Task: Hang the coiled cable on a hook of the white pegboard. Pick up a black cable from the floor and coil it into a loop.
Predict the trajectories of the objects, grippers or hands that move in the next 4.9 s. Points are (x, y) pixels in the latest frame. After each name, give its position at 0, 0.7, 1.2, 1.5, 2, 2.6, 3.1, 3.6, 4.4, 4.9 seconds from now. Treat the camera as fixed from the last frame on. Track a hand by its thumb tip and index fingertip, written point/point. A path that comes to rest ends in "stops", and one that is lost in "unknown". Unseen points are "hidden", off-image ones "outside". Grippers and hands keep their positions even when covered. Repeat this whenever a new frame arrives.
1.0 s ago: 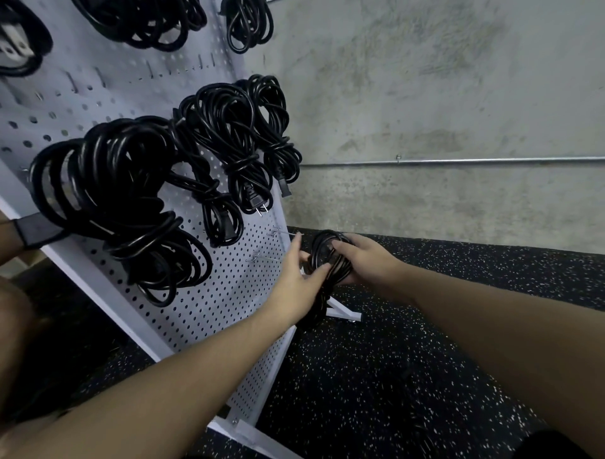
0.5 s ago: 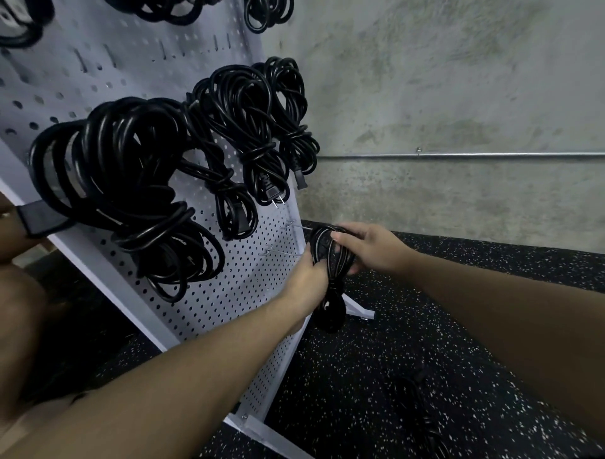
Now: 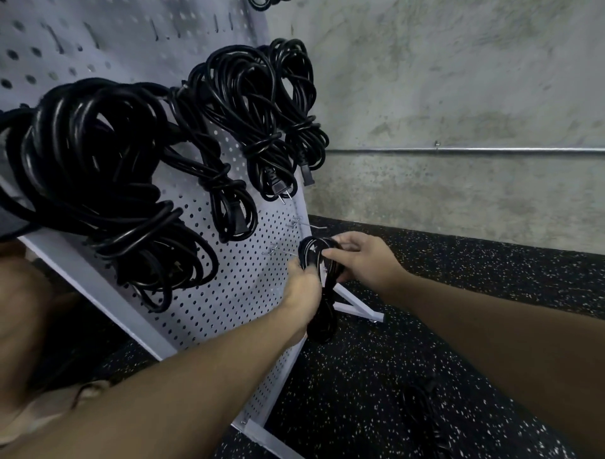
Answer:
coiled black power cable: (322, 282) (303, 274) (302, 273) (312, 271) (300, 275) (295, 271) stops
bundled black power cable: (423, 416) (423, 416) (423, 416) (423, 416) (423, 416) (423, 416) (423, 416) (424, 420) (368, 277) (333, 237)
left hand: (311, 260)/(312, 257) (288, 255)/(279, 264) (290, 258)/(277, 251) (303, 256)/(299, 250) (287, 255)/(279, 247) (284, 277)/(270, 261) (388, 362)/(378, 349) (403, 404)/(406, 382) (371, 283)/(363, 274) (338, 240)/(326, 237)
right hand: (324, 253)/(326, 248) (298, 244)/(294, 232) (303, 242)/(296, 229) (317, 237)/(306, 226) (301, 245)/(293, 234) (329, 267)/(322, 260) (414, 350)/(410, 343) (420, 397)/(410, 377) (372, 264)/(367, 256) (337, 229)/(330, 225)

